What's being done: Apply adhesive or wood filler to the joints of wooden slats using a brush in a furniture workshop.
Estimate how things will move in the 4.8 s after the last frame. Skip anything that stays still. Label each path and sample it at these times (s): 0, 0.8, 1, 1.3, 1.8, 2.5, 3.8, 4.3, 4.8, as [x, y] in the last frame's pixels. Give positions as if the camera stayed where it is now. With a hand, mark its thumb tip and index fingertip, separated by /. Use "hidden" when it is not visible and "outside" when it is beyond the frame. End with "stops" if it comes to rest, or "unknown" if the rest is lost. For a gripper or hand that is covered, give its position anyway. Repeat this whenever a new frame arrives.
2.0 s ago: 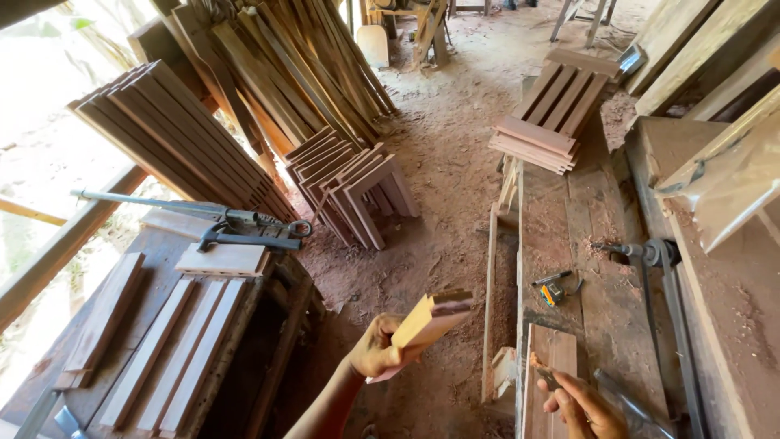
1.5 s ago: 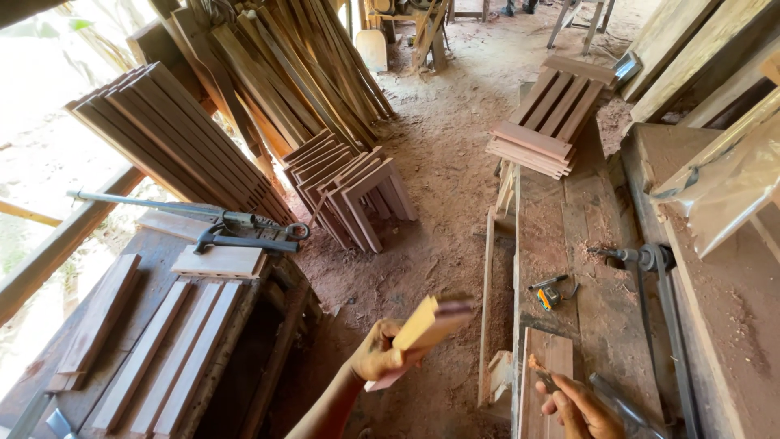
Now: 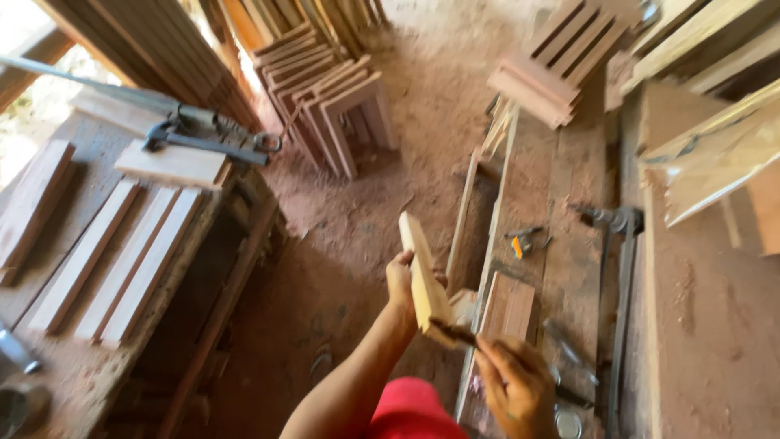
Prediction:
wooden slat with tenon ends: [425, 280] [423, 282] [420, 283] [415, 282] [416, 282] [405, 273] [379, 256] [377, 257] [308, 215]
thin dark glue applicator: [487, 346] [490, 341] [504, 340] [494, 348] [488, 352] [501, 369] [495, 372] [484, 374] [510, 372]
left hand: [412, 253]/[430, 257] [408, 255]/[429, 259] [406, 255]/[429, 258] [401, 249]/[425, 254] [400, 254]/[423, 258] [388, 249]/[404, 246] [363, 233]/[383, 227] [360, 234]/[366, 218] [325, 241]/[287, 200]
right hand: [478, 356]/[481, 338] [483, 355]/[485, 333] [495, 350]/[501, 326] [485, 355]/[488, 328] [461, 351]/[458, 331] [475, 362]/[475, 342] [487, 385]/[477, 361] [478, 381]/[466, 362] [488, 374]/[473, 345]

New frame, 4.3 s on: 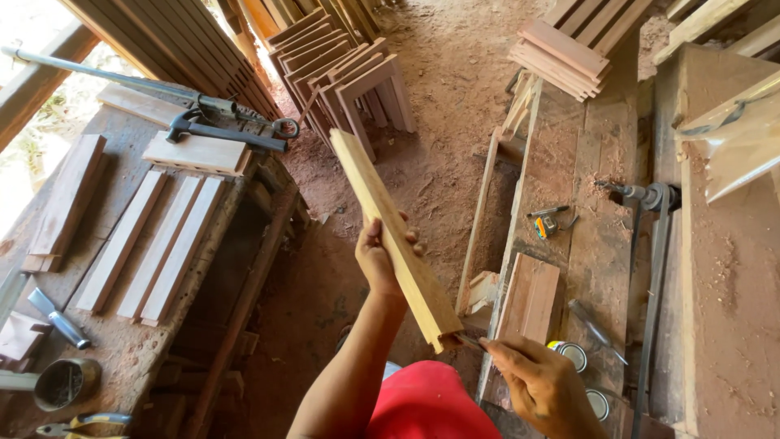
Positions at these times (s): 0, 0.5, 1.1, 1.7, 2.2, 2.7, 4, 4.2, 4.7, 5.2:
wooden slat with tenon ends: [395, 240] [323, 199] [371, 231] [350, 212] [339, 196] [391, 220] [421, 245] [408, 242] [369, 221] [370, 207]
thin dark glue applicator: [506, 357] [534, 355] [487, 322] [516, 340] [523, 353] [522, 322] [524, 311] [496, 303] [522, 332] [566, 345]
left hand: [377, 217]/[383, 201] [342, 225]/[302, 185] [346, 218]/[361, 201] [344, 221]/[339, 196] [356, 224]/[317, 188] [370, 196]/[389, 194] [412, 225]/[405, 224] [404, 225]/[383, 223] [390, 224]/[345, 209] [401, 224]/[365, 196]
right hand: [500, 364]/[487, 345] [510, 357]/[494, 328] [490, 326]/[477, 305] [498, 342]/[491, 321] [511, 359]/[498, 329] [528, 337]/[524, 316] [508, 324]/[523, 300] [485, 321]/[499, 294] [522, 348]/[515, 325] [547, 336]/[534, 308]

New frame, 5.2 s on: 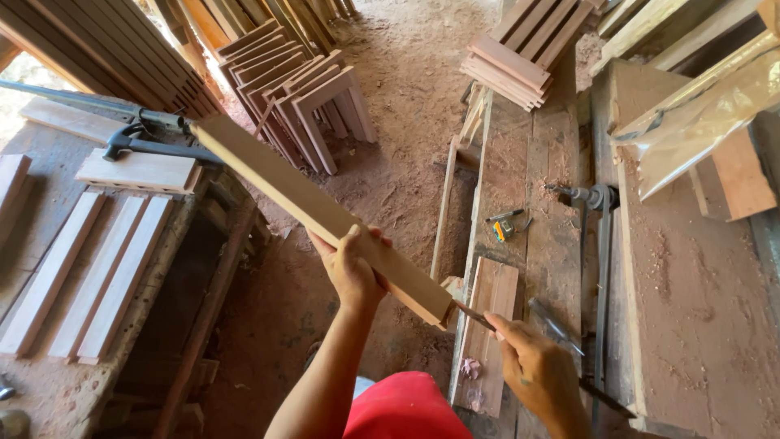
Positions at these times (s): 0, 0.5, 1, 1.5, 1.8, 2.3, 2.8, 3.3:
wooden slat with tenon ends: [327, 219] [329, 204] [332, 196] [387, 255] [397, 263] stops
thin dark glue applicator: [524, 348] [502, 355] [516, 373] [520, 355] [513, 350] [507, 339] [502, 342] [503, 350]
left hand: [359, 236]/[321, 208] [373, 234]/[328, 199] [377, 234]/[330, 195] [371, 229]/[378, 222] [379, 236]/[392, 231] [385, 237]/[399, 241] stops
right hand: [506, 340]/[493, 313] [504, 356]/[488, 331] [490, 366]/[473, 348] [499, 358]/[497, 330] [483, 350]/[484, 330] [485, 340]/[480, 321] [475, 344]/[472, 329] [479, 355]/[477, 335]

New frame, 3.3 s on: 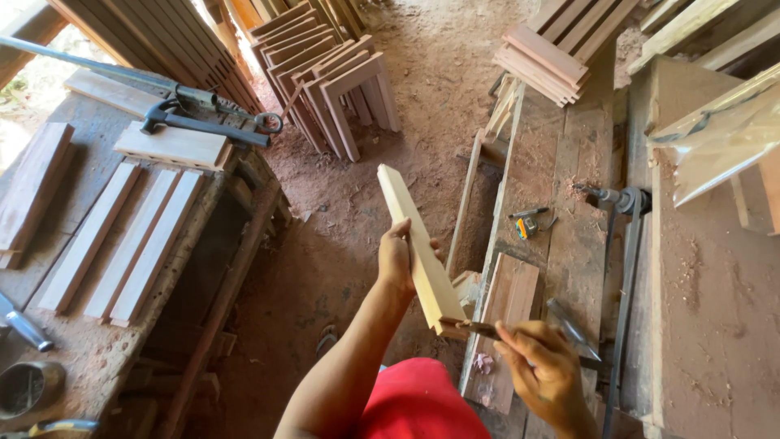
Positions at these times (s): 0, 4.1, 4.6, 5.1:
wooden slat with tenon ends: [420, 250] [82, 166] [382, 289] [424, 319]
thin dark glue applicator: [524, 341] [406, 294] [488, 345] [554, 403]
left hand: [407, 222]/[422, 225] [96, 197]/[76, 169] [352, 326]/[354, 295] [395, 354]/[398, 313]
right hand: [498, 344]/[498, 324] [394, 303]/[412, 289] [482, 352]/[493, 334] [539, 410]/[558, 394]

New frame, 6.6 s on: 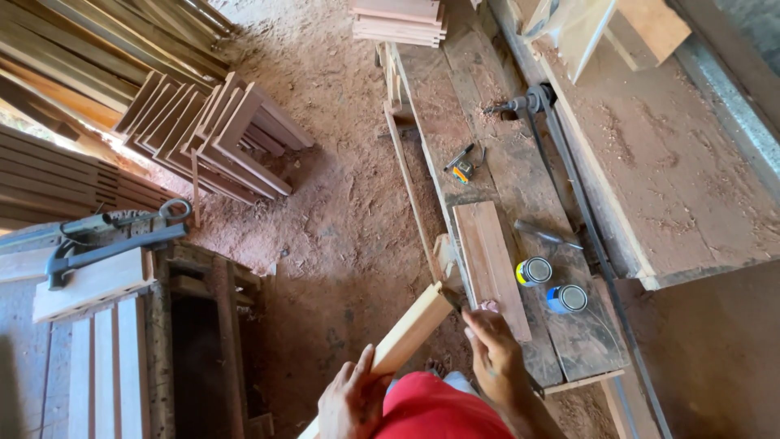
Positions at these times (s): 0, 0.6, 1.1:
wooden slat with tenon ends: [380, 360] [354, 360] [354, 360]
thin dark glue applicator: [481, 332] [498, 326] [505, 342]
left hand: [388, 379]/[369, 348] [363, 366]/[348, 345] [362, 369]/[350, 348]
right hand: [469, 334]/[466, 311] [483, 329]/[474, 312] [479, 345]/[467, 327]

